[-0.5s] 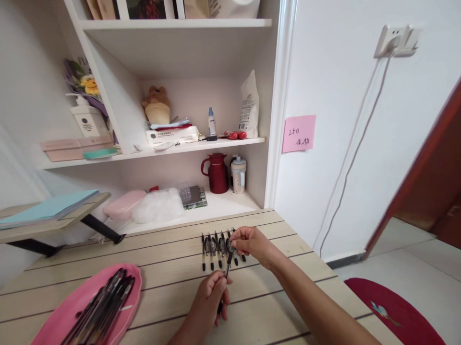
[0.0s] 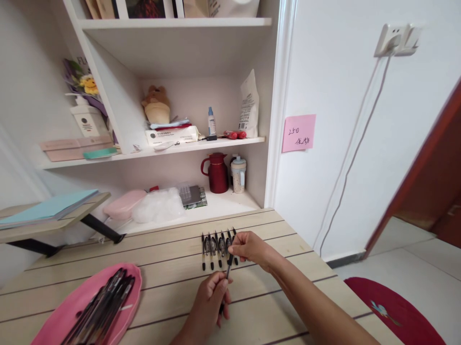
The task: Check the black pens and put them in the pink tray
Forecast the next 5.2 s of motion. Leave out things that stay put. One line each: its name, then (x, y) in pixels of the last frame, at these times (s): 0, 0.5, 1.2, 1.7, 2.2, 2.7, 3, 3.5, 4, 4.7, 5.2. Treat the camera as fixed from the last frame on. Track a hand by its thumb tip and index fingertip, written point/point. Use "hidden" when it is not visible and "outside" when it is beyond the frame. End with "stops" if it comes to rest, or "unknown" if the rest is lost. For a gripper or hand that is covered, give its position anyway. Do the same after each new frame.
clear pen cap with black clip: hidden hidden hidden hidden hidden (248, 237) (243, 227) (237, 227) (230, 240) (228, 257) (227, 249)
left hand: (229, 279)/(232, 280) (228, 278)/(231, 278) (228, 277)/(231, 278) (227, 277)/(230, 278) (226, 276)/(230, 277) (228, 277)/(231, 278) (227, 277)/(231, 278) (227, 277)/(230, 278) (228, 277)/(231, 277) (229, 282)/(231, 284) (228, 279)/(229, 270)
right hand: (228, 250)/(235, 251) (227, 245)/(234, 250) (227, 244)/(231, 250) (226, 247)/(231, 250) (231, 238)/(232, 244) (254, 242)/(252, 237) (244, 234)/(246, 234) (234, 231)/(234, 230) (227, 246)/(231, 247) (224, 257)/(231, 258) (226, 251)/(222, 245)

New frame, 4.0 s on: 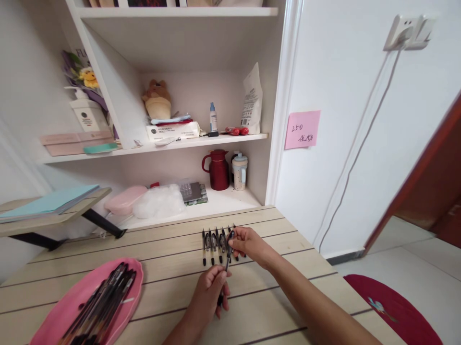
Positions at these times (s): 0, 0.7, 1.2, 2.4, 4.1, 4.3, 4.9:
black pen: (225, 272) (225, 273) (225, 270) (225, 263) (79, 294) (89, 302) hidden
clear pen cap with black clip: (231, 236) (229, 252) (228, 245) (229, 244) (93, 276) hidden hidden
left hand: (228, 272)/(231, 273) (229, 277)/(231, 279) (229, 274)/(229, 266) (223, 273)/(230, 275) (77, 303)/(83, 302) (87, 302)/(88, 309) (214, 263)/(217, 259)
right hand: (228, 242)/(232, 243) (225, 253)/(232, 254) (227, 247)/(223, 241) (224, 241)/(228, 253) (243, 221)/(234, 222) (247, 217)/(245, 221) (244, 248)/(246, 251)

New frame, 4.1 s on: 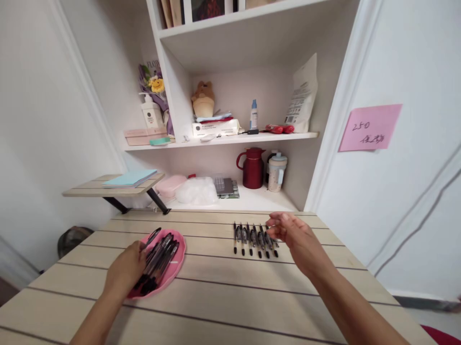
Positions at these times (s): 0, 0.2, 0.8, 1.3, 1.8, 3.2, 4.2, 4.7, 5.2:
black pen: (146, 244) (151, 253) hidden hidden hidden hidden hidden hidden hidden
black pen: (272, 242) (272, 242) (274, 235) (240, 239) (249, 245) (259, 249) (260, 247) (260, 247) (257, 245)
clear pen cap with black clip: (267, 239) (267, 239) (267, 239) (267, 239) (267, 239) hidden hidden hidden (274, 231)
left hand: (146, 250)/(148, 251) (150, 252)/(150, 257) (248, 250)/(250, 248) (244, 234)/(245, 238) (253, 243)/(255, 250) (261, 254)/(263, 259) (261, 253)/(263, 258) stops
right hand: (283, 216)/(271, 217) (286, 214)/(283, 218) (277, 246)/(278, 249) (276, 236)/(276, 238) (287, 246)/(282, 238) (266, 230)/(272, 237) (267, 231)/(271, 234) (269, 228)/(270, 234) (277, 234)/(277, 231)

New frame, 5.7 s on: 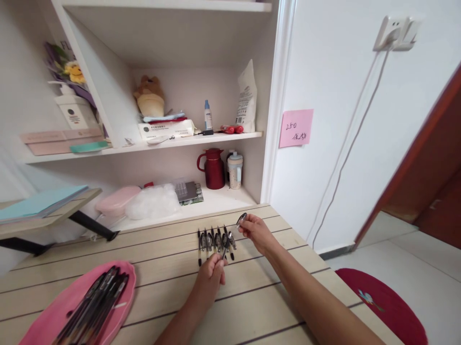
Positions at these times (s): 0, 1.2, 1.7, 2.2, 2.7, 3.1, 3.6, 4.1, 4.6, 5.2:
black pen: (223, 253) (219, 249) (120, 259) (91, 296) hidden hidden hidden hidden hidden hidden
black pen: (230, 249) (230, 249) (229, 244) (226, 249) (194, 254) (195, 259) (206, 269) (217, 264) stops
clear pen cap with black clip: (241, 219) (224, 235) (129, 244) (106, 277) hidden hidden hidden hidden hidden hidden
left hand: (224, 262)/(227, 265) (219, 258)/(223, 257) (115, 274)/(119, 274) (82, 313)/(87, 318) (182, 260)/(186, 257) (200, 254)/(202, 258) (212, 265)/(215, 271) (219, 272)/(222, 278) (219, 273)/(223, 278) (220, 274)/(224, 274)
right hand: (239, 223)/(241, 224) (230, 233)/(230, 232) (234, 250)/(238, 252) (232, 254)/(237, 260) (208, 272)/(210, 281) (237, 243)/(236, 240) (240, 249)/(236, 243) (222, 235)/(223, 234) (221, 240)/(221, 242) (221, 244)/(222, 246)

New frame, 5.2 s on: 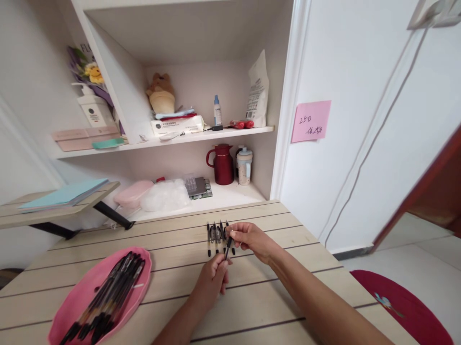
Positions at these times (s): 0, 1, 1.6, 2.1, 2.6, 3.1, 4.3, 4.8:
black pen: (226, 254) (227, 254) (227, 254) (227, 254) (221, 253) (228, 254) (224, 255) (191, 229)
clear pen cap with black clip: (237, 234) (237, 234) (237, 234) (237, 234) (237, 234) (246, 224) (228, 237) (201, 222)
left hand: (230, 263)/(233, 264) (229, 263)/(233, 265) (229, 264)/(232, 264) (229, 264)/(232, 264) (225, 258)/(229, 259) (229, 263)/(234, 265) (227, 264)/(230, 268) (183, 240)/(186, 238)
right hand: (230, 235)/(232, 237) (230, 238)/(232, 238) (230, 236)/(232, 236) (231, 236)/(233, 237) (245, 226)/(242, 228) (248, 230)/(246, 229) (227, 238)/(230, 242) (241, 231)/(244, 239)

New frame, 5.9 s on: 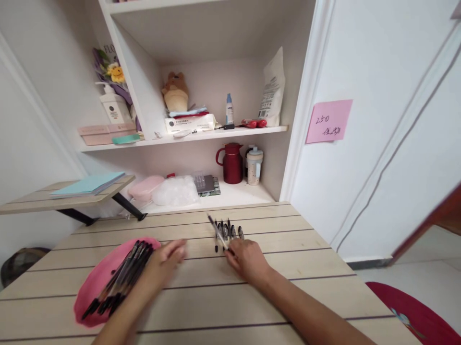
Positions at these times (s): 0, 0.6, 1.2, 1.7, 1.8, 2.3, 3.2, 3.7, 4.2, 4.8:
black pen: (218, 234) (214, 242) (233, 248) stops
left hand: (184, 248)/(185, 243) (216, 243)/(218, 245) (234, 257)/(237, 262) (235, 258)/(238, 262) (235, 258)/(238, 262) (234, 258)/(238, 261) (235, 258)/(238, 263) (236, 259)/(239, 262) stops
right hand: (229, 253)/(232, 256) (245, 239)/(247, 233) (244, 226)/(243, 226) (238, 231)/(238, 233) (237, 232)/(238, 234) (237, 231)/(238, 233) (237, 233)/(242, 237) (238, 233)/(242, 236) (238, 237)/(239, 236) (240, 228)/(241, 231)

